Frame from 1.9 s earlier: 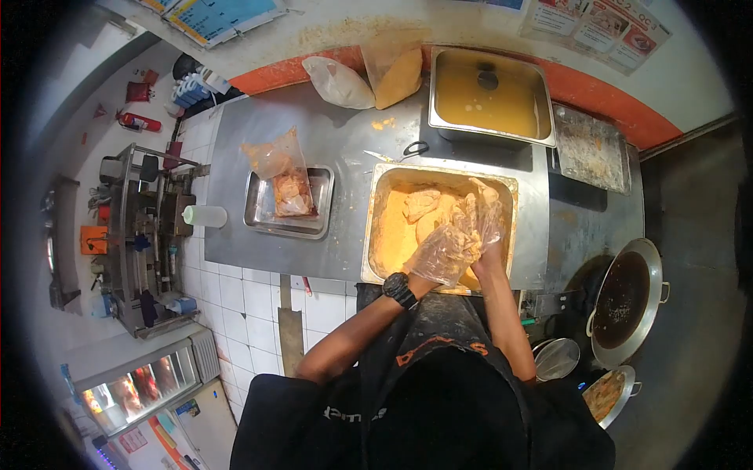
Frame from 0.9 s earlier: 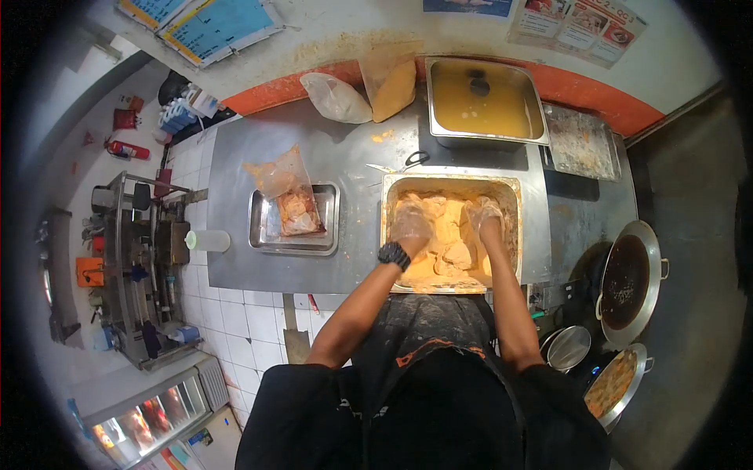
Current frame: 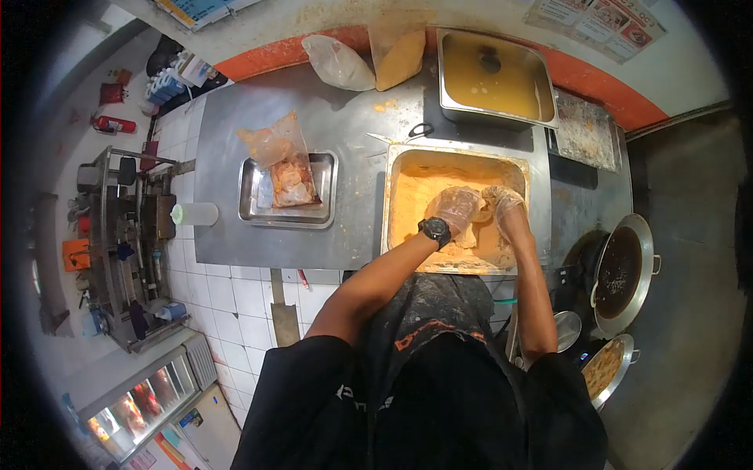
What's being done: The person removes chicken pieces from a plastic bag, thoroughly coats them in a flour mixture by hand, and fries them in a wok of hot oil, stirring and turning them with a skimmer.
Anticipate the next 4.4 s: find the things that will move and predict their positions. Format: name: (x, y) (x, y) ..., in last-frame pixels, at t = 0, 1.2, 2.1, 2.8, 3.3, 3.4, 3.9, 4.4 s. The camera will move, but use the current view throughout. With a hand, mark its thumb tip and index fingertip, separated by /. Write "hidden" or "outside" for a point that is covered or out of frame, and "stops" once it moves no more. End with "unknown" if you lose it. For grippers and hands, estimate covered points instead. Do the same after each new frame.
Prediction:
steel pan of flour mixture: (456, 209) (456, 209) (456, 209) (469, 176) stops
pair of chicken pieces: (489, 200) (504, 194) (496, 91) (534, 74) (486, 157) (481, 152) (488, 151) (488, 151)
left hand: (472, 212)/(472, 202) (462, 171)/(469, 168) (432, 174)/(440, 162) (429, 165)/(428, 155) (440, 175)/(440, 166) (443, 172)/(444, 162) (438, 194)/(439, 183) (455, 180)/(454, 165)
right hand: (495, 202)/(490, 192) (510, 197)/(511, 185) (498, 88)/(497, 85) (542, 69)/(546, 69) (501, 142)/(502, 135) (495, 156)/(492, 145) (485, 180)/(485, 172) (481, 180)/(477, 163)

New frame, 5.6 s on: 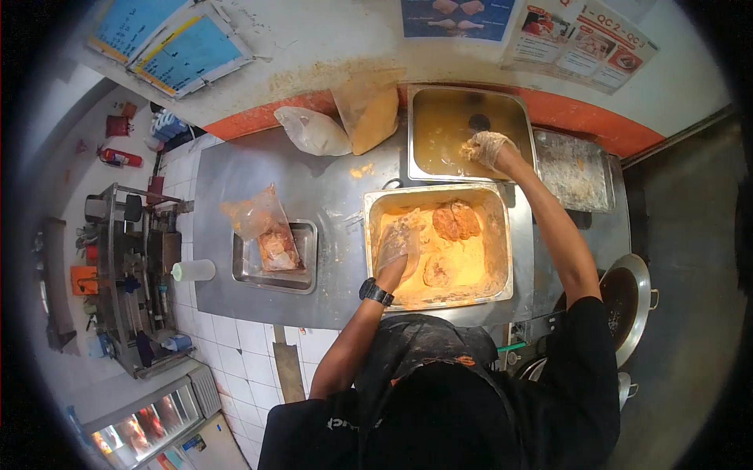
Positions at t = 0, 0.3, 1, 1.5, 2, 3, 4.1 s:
handful of chicken pieces: (473, 150) (475, 146) (492, 135) (422, 226) stops
chicken piece: (439, 271) (439, 271) (439, 271) (439, 271) (438, 270) (465, 141) (488, 165)
left hand: (407, 241)/(410, 226) (405, 246)/(404, 231) (406, 255)/(408, 239) (418, 288)/(421, 278) (409, 278)/(413, 265) (425, 269)/(426, 262) (390, 232)/(415, 223)
right hand: (472, 153)/(474, 146) (474, 144)/(476, 139) (513, 131)/(512, 113) (458, 218)/(454, 213) (442, 273)/(446, 264) (461, 146)/(461, 143) (509, 146)/(505, 139)

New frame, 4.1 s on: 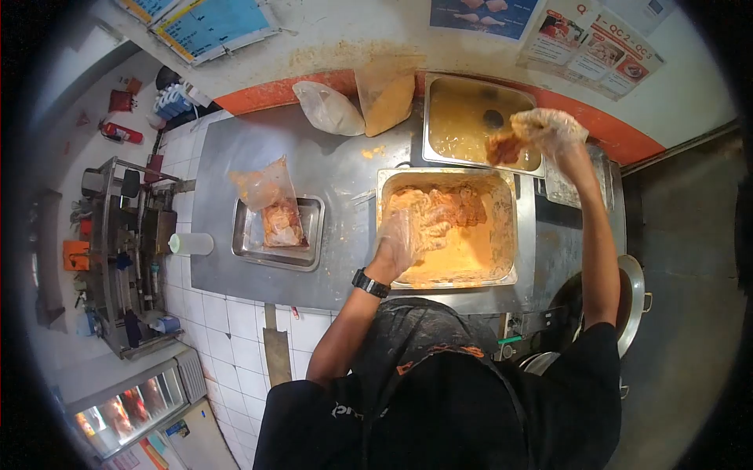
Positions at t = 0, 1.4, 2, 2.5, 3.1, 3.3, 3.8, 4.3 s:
clear plastic bag of orange flour mix: (387, 100) (387, 100) (385, 100) (382, 81) (429, 184) (425, 176) (468, 164) (443, 152)
chicken piece: (504, 148) (458, 235) stops
left hand: (407, 205)/(431, 199) (448, 231)/(451, 218) (414, 235)/(425, 213) (379, 209)/(393, 191) (402, 213)/(397, 176) (409, 213)/(402, 161) (451, 202)/(449, 153) (407, 196)/(405, 152)
right hand: (526, 129)/(523, 123) (450, 253)/(451, 237) (403, 101)/(403, 91) (393, 50)/(388, 43) (504, 204)/(502, 195) (495, 205)/(493, 195) (529, 202)/(522, 192) (499, 198)/(496, 186)

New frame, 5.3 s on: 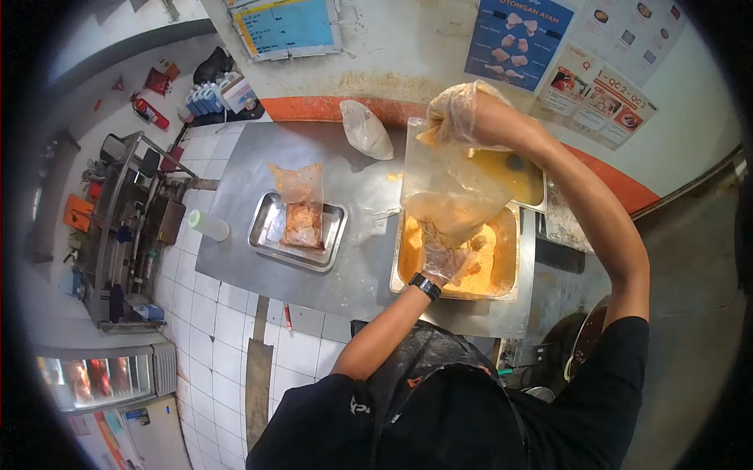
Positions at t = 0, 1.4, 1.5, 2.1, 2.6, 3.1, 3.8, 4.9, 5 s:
clear plastic bag of orange flour mix: (447, 182) (415, 123) stops
left hand: (477, 246)/(473, 216) (423, 240)/(425, 225) (425, 240)/(426, 220) (439, 230)/(434, 225) (434, 239)/(430, 229) (439, 231)/(435, 221) (436, 228)/(430, 221) (441, 250)/(440, 244) (440, 248)/(440, 244)
right hand: (444, 137)/(441, 129) (488, 160)/(493, 162) (498, 202)/(502, 205) (472, 231)/(467, 232) (468, 227)/(471, 229) (448, 226)/(451, 230) (472, 218)/(465, 223) (470, 262)/(473, 258) (467, 255)/(469, 254)

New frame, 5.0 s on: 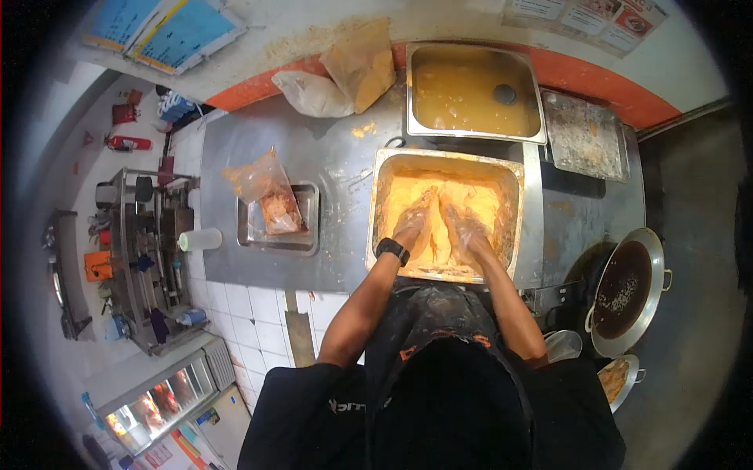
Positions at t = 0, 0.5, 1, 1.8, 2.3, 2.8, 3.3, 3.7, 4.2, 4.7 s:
left hand: (423, 206)/(425, 198) (421, 201)/(430, 197) (418, 203)/(419, 186) (418, 202)/(430, 196) (420, 184)/(424, 174) (419, 186)/(420, 181) (434, 194)/(438, 191) (427, 194)/(434, 188) (428, 192)/(437, 189) (425, 201)/(434, 195)
right hand: (450, 214)/(459, 206) (452, 197)/(452, 193) (472, 197)/(464, 198) (479, 204)/(464, 206) (475, 175)/(474, 172) (461, 188)/(466, 185) (456, 205)/(467, 196) (446, 187)/(458, 177) (471, 201)/(476, 201) (473, 207)/(470, 209)

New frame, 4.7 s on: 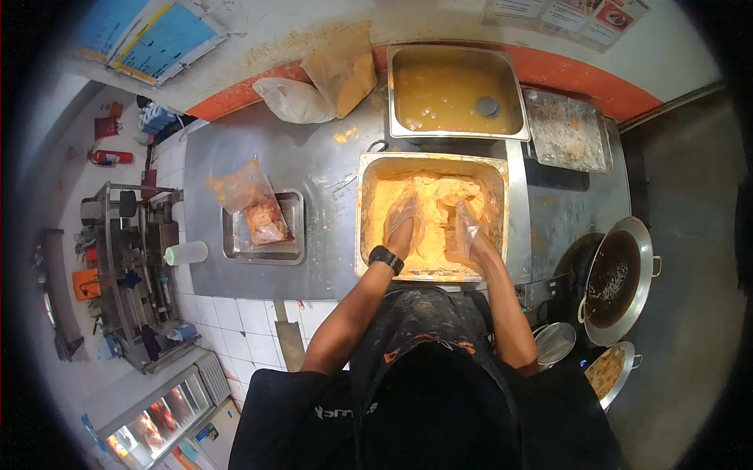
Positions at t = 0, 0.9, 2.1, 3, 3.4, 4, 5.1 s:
left hand: (411, 203)/(419, 197) (420, 177)/(420, 173) (413, 202)/(410, 202) (410, 198)/(407, 193) (419, 181)/(422, 177) (405, 175)/(405, 173) (407, 205)/(437, 199)
right hand: (460, 206)/(457, 209) (456, 180)/(454, 176) (455, 209)/(462, 208) (471, 191)/(467, 197) (462, 186)/(450, 187) (460, 181)/(461, 185) (444, 223)/(443, 204)

